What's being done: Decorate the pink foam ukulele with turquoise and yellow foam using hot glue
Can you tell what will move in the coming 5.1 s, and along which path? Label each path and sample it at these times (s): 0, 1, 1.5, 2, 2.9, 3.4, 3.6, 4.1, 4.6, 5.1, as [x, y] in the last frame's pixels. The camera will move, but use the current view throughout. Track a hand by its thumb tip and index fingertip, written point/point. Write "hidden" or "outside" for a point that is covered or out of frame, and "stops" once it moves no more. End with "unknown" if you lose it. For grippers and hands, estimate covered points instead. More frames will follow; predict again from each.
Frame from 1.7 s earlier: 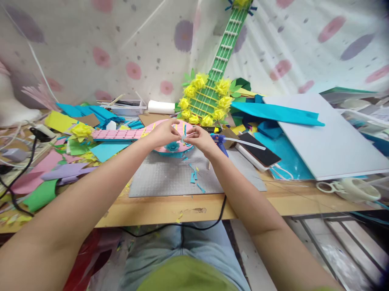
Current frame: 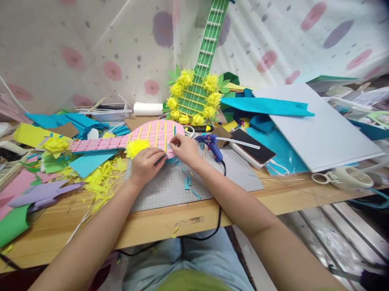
small turquoise foam petal: [170, 146] [165, 151] [164, 152] [164, 152] [164, 152] [164, 150] [164, 150] [164, 150] [164, 150] hidden
left hand: [164, 157]/[166, 156] [164, 159]/[166, 158] [164, 158]/[166, 158] [164, 158]/[165, 158] [164, 158]/[165, 157] [163, 157]/[165, 155] [155, 154]/[159, 146] [153, 132]/[155, 127] [156, 134]/[160, 130] [179, 141]/[179, 132]
right hand: [172, 144]/[170, 145] [168, 148]/[166, 149] [166, 149]/[165, 150] [165, 142]/[165, 148] [168, 143]/[168, 147] [176, 139]/[177, 141] [183, 136]/[185, 134] [179, 140]/[184, 144] [179, 141]/[183, 145] [176, 136]/[181, 141]

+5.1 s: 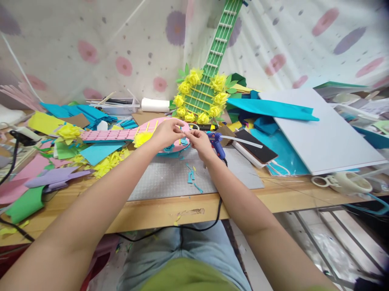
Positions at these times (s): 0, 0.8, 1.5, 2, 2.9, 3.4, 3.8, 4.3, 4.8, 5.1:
blue hot glue gun: [215, 141] [215, 141] [215, 141] [215, 141] [215, 140] [218, 129] [195, 133] [191, 138] stops
small turquoise foam petal: [185, 139] [185, 138] [179, 137] [180, 138] [168, 133] [161, 133] [162, 136] stops
left hand: [185, 136]/[185, 127] [177, 132]/[175, 127] [179, 133]/[174, 128] [182, 131]/[179, 137] [166, 136]/[169, 131] [161, 135]/[163, 134] [161, 136]/[160, 129] [164, 136]/[161, 129] stops
right hand: [182, 131]/[187, 137] [185, 141]/[185, 138] [178, 136]/[181, 139] [183, 137]/[182, 139] [212, 149]/[218, 149] [211, 137]/[212, 136] [187, 138]/[190, 143] [184, 144]/[186, 145] stops

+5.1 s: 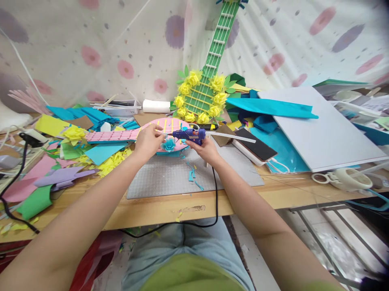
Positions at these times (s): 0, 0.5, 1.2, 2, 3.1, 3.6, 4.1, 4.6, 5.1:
blue hot glue gun: [192, 136] [217, 125] [214, 136] stops
small turquoise foam petal: [165, 135] [164, 136] [152, 139] [163, 133] [170, 132] [185, 142] [178, 146] [175, 147] [175, 146]
left hand: [166, 136]/[163, 130] [164, 134]/[161, 133] [155, 143]/[152, 140] [166, 130]/[161, 128] [169, 131]/[160, 129] [177, 149]/[180, 147] [170, 142]/[173, 143] stops
right hand: [185, 141]/[188, 143] [208, 130]/[210, 132] [210, 142]/[219, 143] [162, 135]/[166, 135] [172, 134]/[175, 134] [191, 144]/[191, 142] [181, 149]/[182, 147] [179, 148]/[179, 147] [178, 148]/[178, 147]

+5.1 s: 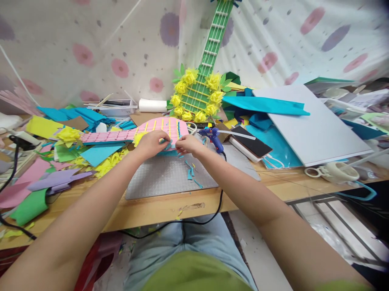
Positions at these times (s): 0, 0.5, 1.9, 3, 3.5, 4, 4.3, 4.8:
small turquoise foam petal: hidden hidden hidden [182, 139] [182, 139] [187, 129] [179, 128] [171, 132]
left hand: [167, 142]/[170, 143] [166, 142]/[170, 143] [167, 142]/[169, 143] [159, 133]/[164, 131] [154, 132]/[158, 128] [158, 131]/[162, 129] [180, 122]/[179, 127] [175, 131]/[170, 128]
right hand: [176, 147]/[176, 146] [175, 145]/[175, 145] [175, 148]/[174, 139] [186, 139]/[187, 139] [181, 138]/[184, 139] [185, 128]/[186, 132] [181, 128]/[181, 130] [198, 143]/[197, 143]

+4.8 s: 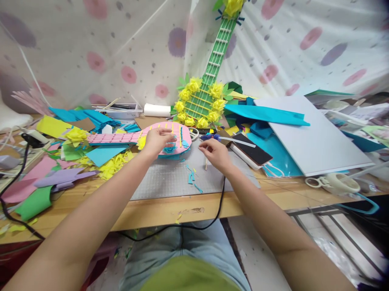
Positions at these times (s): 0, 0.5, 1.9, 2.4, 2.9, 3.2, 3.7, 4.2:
blue hot glue gun: [212, 137] [213, 141] [198, 136] [213, 129] [212, 141] stops
small turquoise foam petal: [174, 136] [174, 137] [171, 139] [169, 137] [156, 139] [155, 145] [154, 145] [156, 140]
left hand: [178, 135]/[173, 132] [176, 136]/[173, 134] [173, 140]/[168, 136] [171, 139]/[167, 134] [160, 138]/[157, 136] [158, 147]/[156, 142] [155, 145]/[152, 140] [156, 141]/[148, 134]
right hand: [200, 148]/[198, 148] [209, 147]/[214, 148] [192, 141]/[197, 147] [206, 135]/[207, 140] [207, 144]/[211, 144] [209, 147]/[219, 146] [186, 144]/[188, 147] [155, 141]/[160, 143]

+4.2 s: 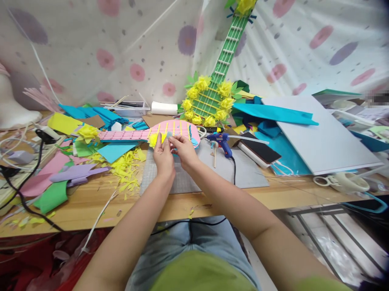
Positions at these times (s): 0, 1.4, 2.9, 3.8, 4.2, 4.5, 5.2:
small turquoise foam petal: [168, 137] [185, 146] [183, 145] [183, 145] hidden hidden hidden
left hand: [168, 138]/[159, 131] [180, 145]/[181, 140] [180, 143]/[180, 142] [181, 148]/[186, 138] [177, 138]/[178, 128] [166, 133]/[166, 125] [168, 135]/[170, 128]
right hand: [167, 137]/[172, 140] [186, 151]/[189, 149] [187, 145]/[189, 142] [191, 147]/[192, 142] [202, 141]/[202, 143] [193, 140]/[198, 142] [193, 139]/[198, 143]

